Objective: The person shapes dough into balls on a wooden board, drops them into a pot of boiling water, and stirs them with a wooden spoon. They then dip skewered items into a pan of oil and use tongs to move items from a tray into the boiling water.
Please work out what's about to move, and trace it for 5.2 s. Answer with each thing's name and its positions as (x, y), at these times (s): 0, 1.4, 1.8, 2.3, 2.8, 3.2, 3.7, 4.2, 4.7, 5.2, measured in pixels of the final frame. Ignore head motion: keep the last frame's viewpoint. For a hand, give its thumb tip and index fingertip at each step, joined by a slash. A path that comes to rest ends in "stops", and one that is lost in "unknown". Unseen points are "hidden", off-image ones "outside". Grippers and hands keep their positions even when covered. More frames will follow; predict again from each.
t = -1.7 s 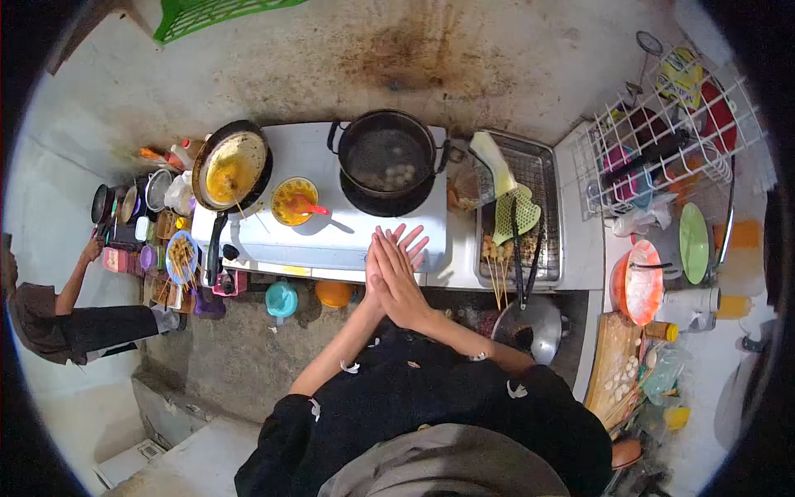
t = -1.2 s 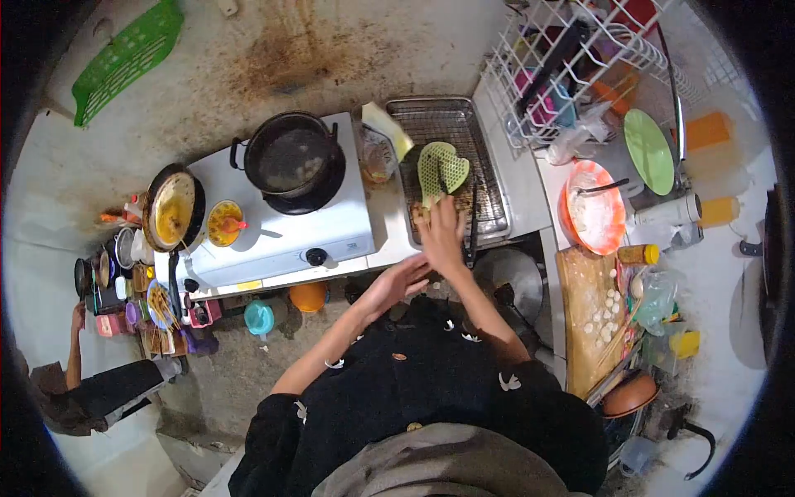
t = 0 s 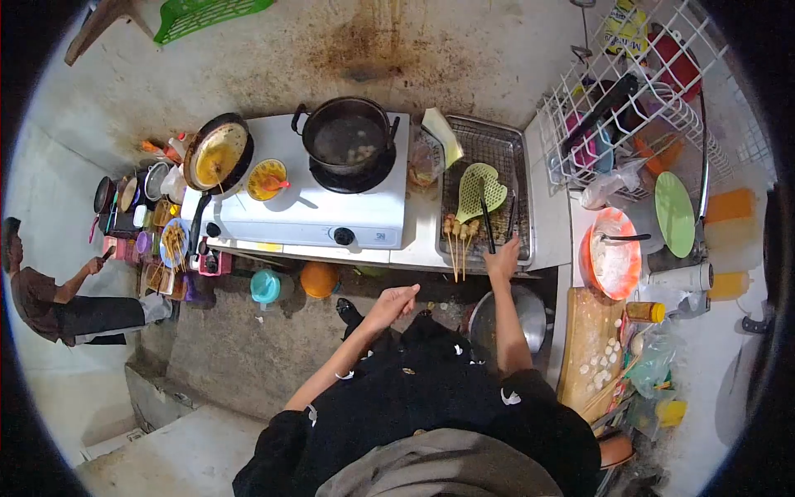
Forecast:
black kitchen tongs: (499, 224) (352, 128) (343, 132) (360, 127) (381, 159) (267, 152) (213, 158) (211, 160) (214, 156) (228, 169)
left hand: (417, 287)/(408, 313) (318, 253)/(325, 250) (320, 250)/(328, 249) (319, 255)/(326, 254) (330, 267)/(337, 264) (320, 297)/(327, 292) (246, 317)/(250, 309) (230, 313)/(235, 308) (234, 314)/(240, 308) (259, 325)/(267, 321)
right hand: (487, 252)/(517, 234) (386, 126)/(377, 106) (373, 145)/(378, 125) (392, 150)/(391, 123) (405, 194)/(414, 168) (301, 171)/(303, 146) (229, 156)/(226, 144) (221, 146)/(222, 142) (230, 169)/(233, 152) (242, 195)/(249, 171)

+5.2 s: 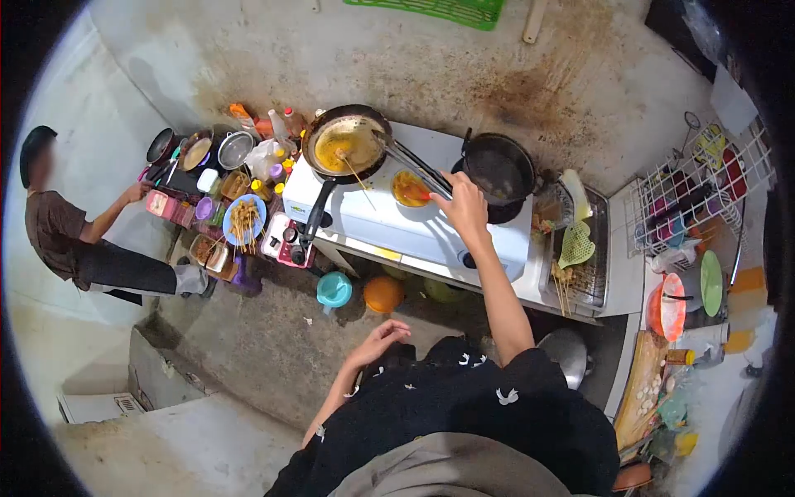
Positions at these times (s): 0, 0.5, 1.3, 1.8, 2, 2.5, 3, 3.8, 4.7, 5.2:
black kitchen tongs: (415, 165) (563, 237) (584, 295) (583, 295) (582, 296) (583, 290) stops
left hand: (403, 331)/(408, 328) (500, 363)/(501, 357) (560, 381)/(558, 375) (565, 347)/(565, 347) (562, 332)/(559, 328) (558, 341)/(557, 337) (579, 349)/(580, 346) (560, 307)/(549, 300) (562, 307)/(559, 305) (553, 314)/(550, 313)
right hand: (435, 198)/(445, 177) (586, 290)/(604, 269) (585, 323)/(604, 315) (585, 318)/(603, 310) (584, 319)/(601, 310) (583, 314)/(600, 306) (586, 321)/(603, 312) (565, 298)/(557, 301) (572, 304)/(562, 311) (583, 312)/(583, 311)

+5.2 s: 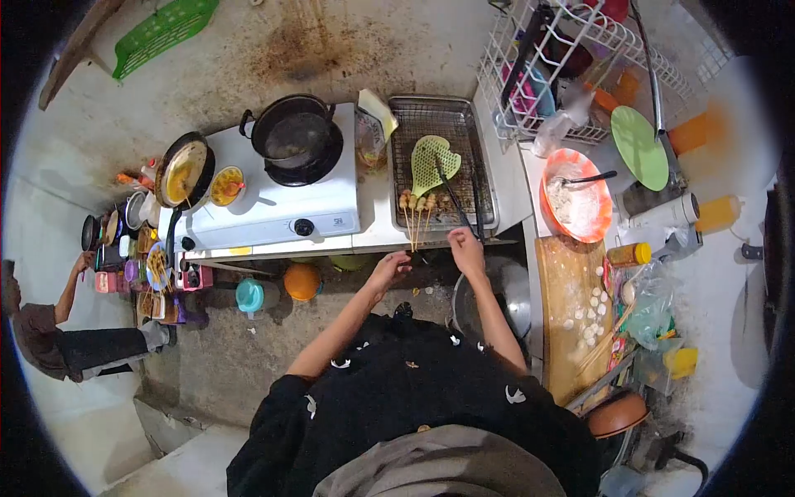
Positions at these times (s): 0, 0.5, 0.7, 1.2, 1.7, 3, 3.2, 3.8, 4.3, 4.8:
cream long-handled ladle spoon: (627, 299) (627, 299) (627, 299) (627, 299) (627, 299) (659, 285) (673, 293) (687, 338) (655, 341) (649, 327)
small metal mesh strainer: hidden hidden hidden hidden (615, 286) (615, 286) (615, 286) (619, 292) (635, 297) (535, 278)
spice jar with yellow lid: (629, 255) (629, 255) (629, 255) (629, 255) (629, 255) (621, 227) (631, 228) stops
left hand: (401, 254)/(405, 252) (395, 262)/(399, 258) (401, 259)/(405, 252) (504, 322)/(512, 319) (578, 383)/(586, 387) (636, 251)/(638, 230) (643, 265)/(654, 248) (621, 269)/(626, 268) (634, 281)/(637, 279) (647, 272)/(648, 259)
right hand: (446, 238)/(452, 236) (455, 233)/(464, 221) (460, 240)/(465, 230) (526, 342)/(533, 332) (551, 400)/(556, 390) (655, 285)/(657, 280) (669, 295)/(672, 290) (682, 346)/(688, 344) (659, 347)/(662, 347) (639, 355)/(648, 351)

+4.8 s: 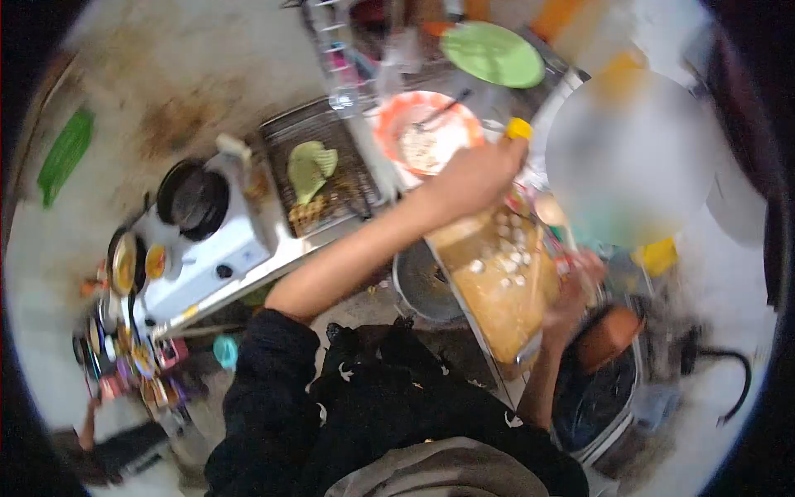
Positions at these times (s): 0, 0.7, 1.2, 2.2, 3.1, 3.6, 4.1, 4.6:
cream long-handled ladle spoon: (564, 231) (215, 212) (175, 191) (169, 187) (171, 183) (181, 196) (183, 184) (179, 208)
small metal mesh strainer: (401, 234) (195, 277) (172, 261) stops
left hand: (515, 169)/(509, 154) (196, 325)/(193, 323) (180, 303)/(175, 298) (182, 291)/(178, 286) (181, 293)/(178, 287) stops
right hand: (561, 269)/(569, 261) (225, 215)/(225, 211) (174, 187)/(176, 185) (172, 180)/(168, 177) (174, 179)/(173, 178) (182, 188)/(183, 187) (183, 184)/(182, 183) (176, 200)/(181, 196)

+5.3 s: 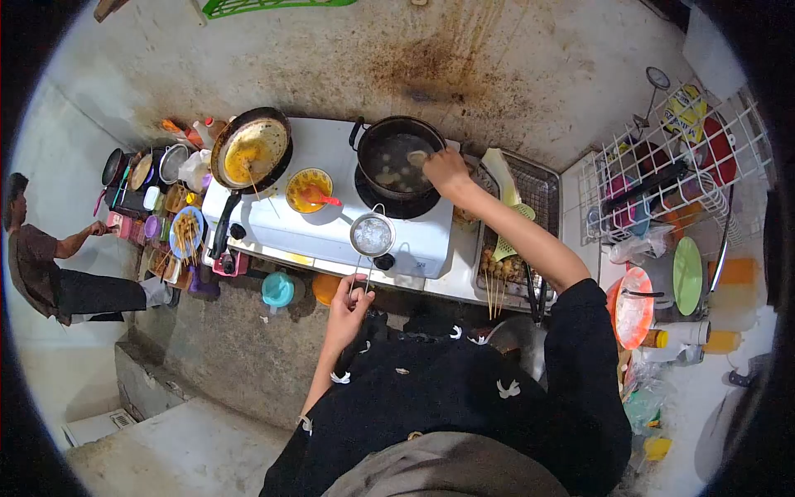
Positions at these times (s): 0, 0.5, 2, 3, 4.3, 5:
cream long-handled ladle spoon: (424, 159) (400, 176) (412, 173) (412, 150) (416, 146) (449, 178)
small metal mesh strainer: (371, 236) (373, 238) (372, 243) (370, 242) (381, 220) (409, 196)
left hand: (372, 293)/(366, 279) (372, 295)/(367, 282) (369, 298)/(365, 284) (367, 297)/(361, 283) (377, 278)/(375, 266) (416, 247)/(410, 240)
right hand: (435, 168)/(431, 162) (415, 178)/(415, 179) (421, 178)/(425, 181) (422, 164)/(421, 158) (442, 171)/(438, 160) (437, 222)/(428, 223)

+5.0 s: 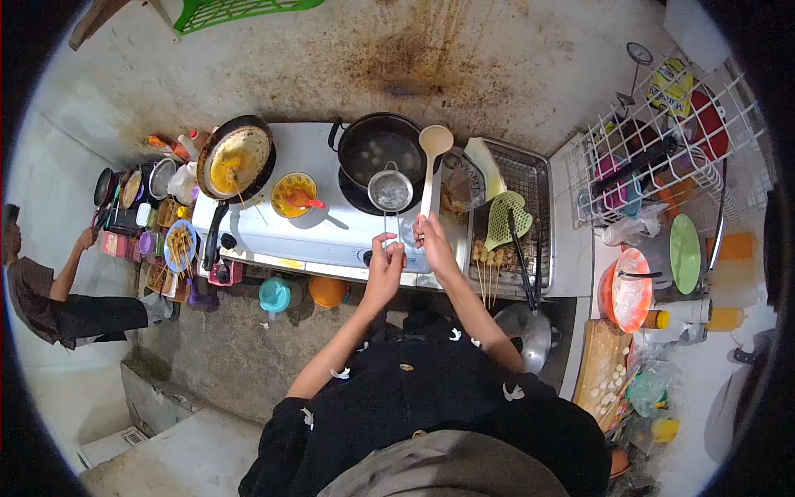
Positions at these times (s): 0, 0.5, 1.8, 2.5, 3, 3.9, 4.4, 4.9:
cream long-handled ladle spoon: (430, 171) (415, 161) (423, 164) (424, 169) (423, 172) (420, 175) stops
small metal mesh strainer: (390, 193) (428, 176) (434, 176) (435, 180) (434, 183) stops
left hand: (401, 244)/(395, 237) (384, 263)/(380, 267) (377, 260)/(373, 274) stops
right hand: (421, 217)/(412, 219) (423, 205)/(414, 213) (434, 204)/(423, 213) (434, 210)/(424, 215) stops

